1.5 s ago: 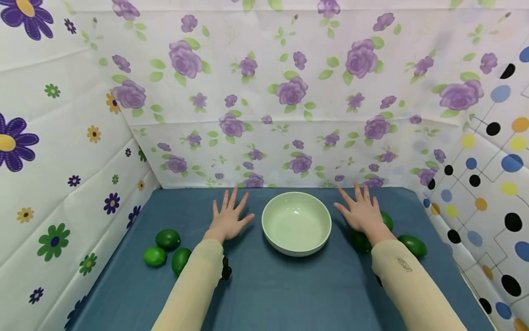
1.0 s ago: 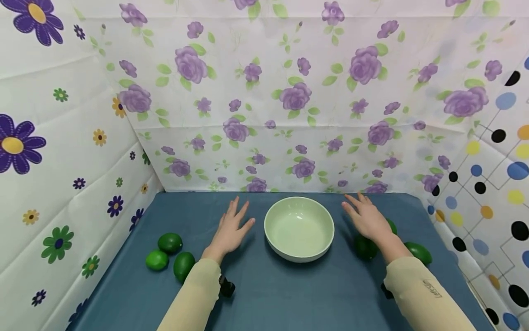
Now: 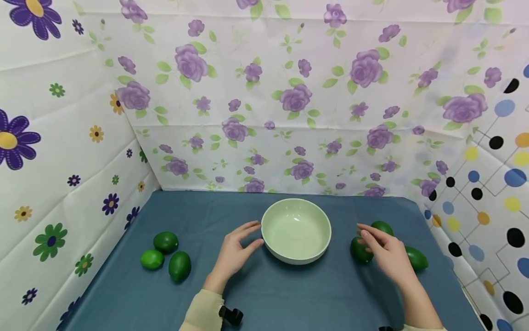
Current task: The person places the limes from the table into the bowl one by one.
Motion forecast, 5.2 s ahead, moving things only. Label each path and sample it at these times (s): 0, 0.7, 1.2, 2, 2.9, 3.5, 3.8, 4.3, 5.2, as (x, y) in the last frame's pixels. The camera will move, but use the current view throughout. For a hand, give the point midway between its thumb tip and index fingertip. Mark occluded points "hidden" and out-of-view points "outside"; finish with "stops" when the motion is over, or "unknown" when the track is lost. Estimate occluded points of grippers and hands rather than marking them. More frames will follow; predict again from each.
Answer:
left hand: (260, 231) (273, 239) stops
right hand: (354, 224) (372, 234) (372, 236) (370, 239) (367, 240) (367, 238) (370, 237) (371, 238) (357, 244)

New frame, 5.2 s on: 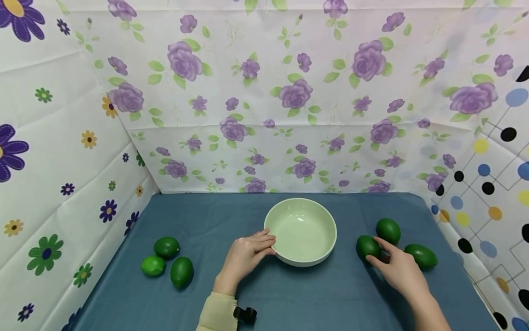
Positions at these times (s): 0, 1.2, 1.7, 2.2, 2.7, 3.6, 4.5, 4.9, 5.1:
dark green lime: (369, 249) (367, 249) (366, 249) (365, 250) (361, 235) (333, 235) (305, 230) (298, 229) (296, 229)
right hand: (363, 244) (359, 242) (358, 242) (355, 242) (353, 226) (325, 224) (296, 223) (290, 223) (288, 223)

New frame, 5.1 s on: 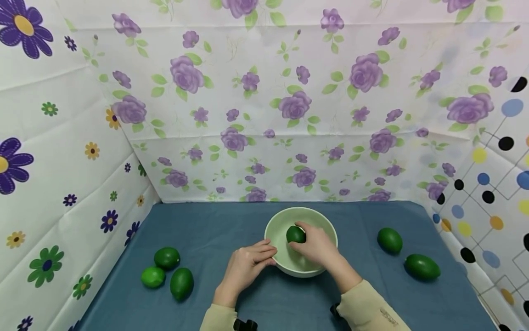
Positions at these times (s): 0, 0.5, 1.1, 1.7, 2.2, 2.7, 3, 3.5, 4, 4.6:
dark green lime: (297, 237) (293, 237) (290, 237) (287, 239) (287, 238) stops

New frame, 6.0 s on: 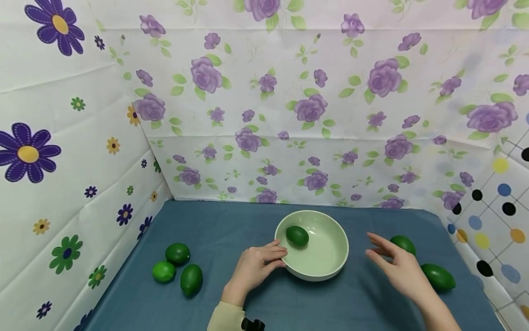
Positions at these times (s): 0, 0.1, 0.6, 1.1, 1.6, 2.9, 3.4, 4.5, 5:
right hand: (358, 239) (366, 241) (396, 248) (408, 254) (421, 260) (433, 268) (436, 270) (430, 275) (428, 272)

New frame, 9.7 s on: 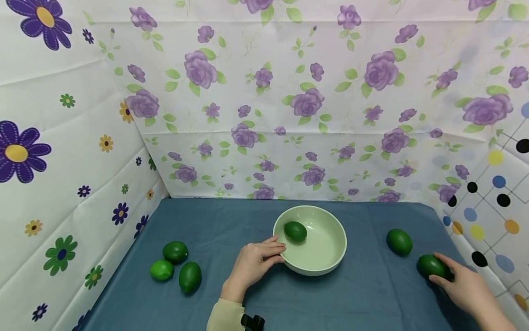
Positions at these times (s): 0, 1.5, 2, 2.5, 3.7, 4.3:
dark green lime: (434, 268) (433, 270) (424, 263) (412, 252) (391, 247) (382, 245)
right hand: (421, 263) (422, 264) (413, 255) (402, 243) (382, 241) (371, 239)

